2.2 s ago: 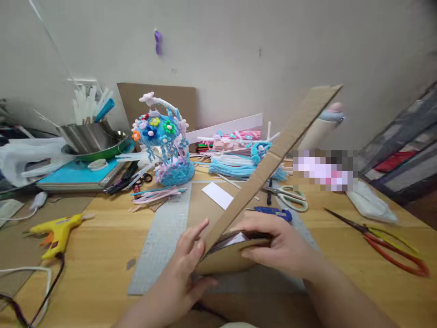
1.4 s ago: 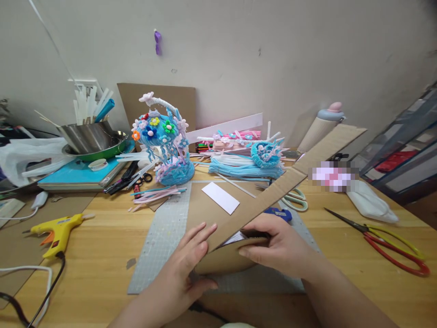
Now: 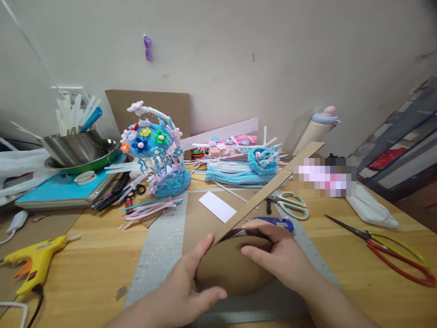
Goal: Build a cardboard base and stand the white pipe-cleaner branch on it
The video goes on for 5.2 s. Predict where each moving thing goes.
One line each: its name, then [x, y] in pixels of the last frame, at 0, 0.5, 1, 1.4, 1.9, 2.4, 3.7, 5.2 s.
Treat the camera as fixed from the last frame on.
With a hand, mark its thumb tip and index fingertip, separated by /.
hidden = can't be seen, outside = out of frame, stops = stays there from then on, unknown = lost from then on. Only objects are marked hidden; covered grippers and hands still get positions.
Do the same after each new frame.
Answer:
round cardboard base with long rim strip: [232, 261] [231, 258] [230, 257] [228, 263] [226, 265] [225, 269] [225, 266] [226, 255]
left hand: [218, 292]/[206, 236] [218, 289]/[207, 241] [215, 283]/[197, 236] [210, 279]/[197, 247] [212, 281]/[207, 252] [209, 286]/[203, 259] [215, 279]/[211, 249] [213, 276]/[205, 240]
right hand: [241, 247]/[238, 231] [241, 249]/[238, 239] [240, 247]/[237, 237] [239, 261]/[232, 244] [239, 262]/[232, 242] [239, 268]/[230, 245] [237, 259]/[233, 244] [334, 177]/[304, 175]

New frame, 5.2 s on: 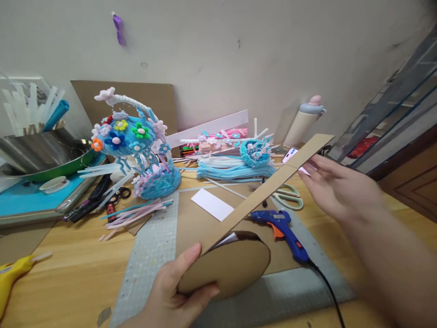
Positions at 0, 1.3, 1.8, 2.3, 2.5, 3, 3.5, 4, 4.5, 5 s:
round cardboard base with long rim strip: [224, 261] [221, 266] [223, 261] [224, 263] [224, 271] [223, 268] [222, 264] stops
left hand: [210, 286]/[199, 246] [212, 290]/[199, 249] [212, 288]/[198, 245] [213, 288]/[200, 247] [215, 294]/[203, 251] [214, 291]/[203, 251] [210, 284]/[198, 244] stops
right hand: [330, 164]/[300, 164] [264, 225]/[247, 207] unknown

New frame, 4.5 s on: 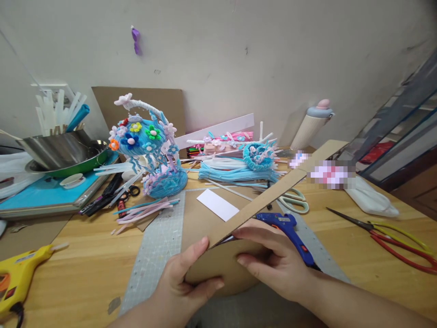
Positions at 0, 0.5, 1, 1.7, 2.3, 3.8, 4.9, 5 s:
left hand: [217, 281]/[205, 241] [215, 281]/[199, 239] [216, 283]/[206, 243] [216, 284]/[205, 244] [215, 285]/[206, 246] [216, 287]/[198, 233] [217, 285]/[203, 240] [218, 284]/[204, 239]
right hand: [241, 257]/[233, 236] [241, 257]/[232, 236] [249, 262]/[241, 229] [262, 223]/[263, 196] [268, 217]/[284, 218] [246, 238]/[245, 225] [242, 245]/[241, 230] [242, 245]/[241, 231]

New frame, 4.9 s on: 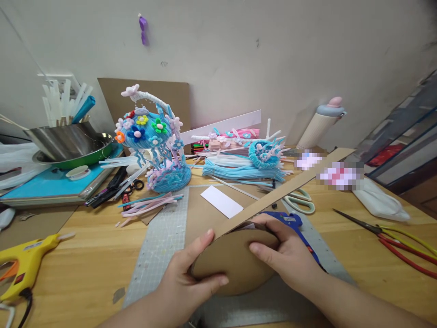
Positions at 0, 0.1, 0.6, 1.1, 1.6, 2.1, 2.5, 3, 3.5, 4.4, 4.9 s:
round cardboard base with long rim strip: [234, 256] [233, 256] [238, 257] [238, 256] [233, 269] [232, 252] [237, 260] [242, 282] [237, 276] [236, 274] [237, 272]
left hand: [222, 281]/[209, 236] [223, 280]/[210, 235] [220, 279]/[210, 245] [215, 272]/[208, 243] [216, 278]/[211, 252] [203, 269]/[199, 246] [201, 265]/[210, 250] [210, 288]/[220, 264] [200, 273]/[205, 271] [190, 263]/[183, 295] [200, 273]/[207, 279]
right hand: [248, 243]/[247, 228] [248, 242]/[246, 229] [254, 252]/[248, 235] [283, 259]/[267, 217] [229, 305]/[193, 241] unknown

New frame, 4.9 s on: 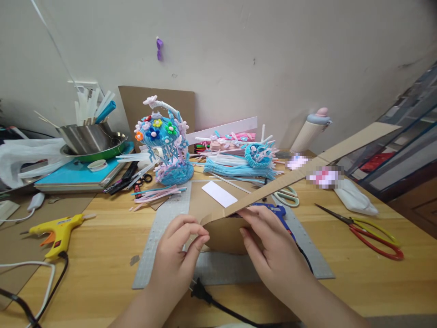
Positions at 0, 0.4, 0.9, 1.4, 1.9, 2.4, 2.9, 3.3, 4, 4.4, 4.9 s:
left hand: [201, 234]/[206, 237] [196, 242]/[202, 242] [192, 234]/[195, 231] [199, 227]/[203, 228] [201, 227]/[203, 224] [199, 230]/[203, 229] [197, 238]/[204, 240] [183, 216]/[171, 227] [170, 218]/[163, 213] [167, 207]/[166, 207] [196, 224]/[193, 196]
right hand: [247, 230]/[232, 211] [247, 229]/[233, 211] [247, 231]/[232, 212] [246, 229]/[232, 210] [246, 231]/[229, 210] [245, 230]/[228, 212] [246, 230]/[230, 211] [247, 230]/[231, 212] [244, 227]/[228, 210] [242, 226]/[224, 210] [240, 224]/[223, 206]

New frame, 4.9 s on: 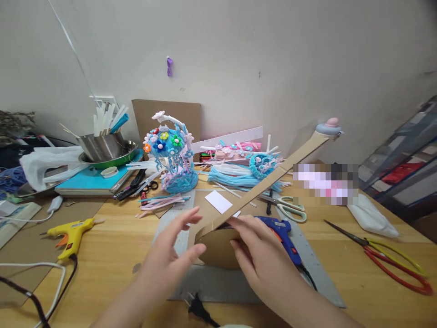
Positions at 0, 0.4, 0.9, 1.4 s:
round cardboard base with long rim strip: [221, 244] [226, 246] [229, 253] [214, 242]
left hand: [196, 238]/[194, 210] [211, 239]/[216, 227] [215, 238]/[214, 222] [191, 237]/[193, 226]
right hand: [239, 241]/[223, 222] [238, 245]/[224, 216] [228, 265]/[210, 238] [281, 238]/[289, 238]

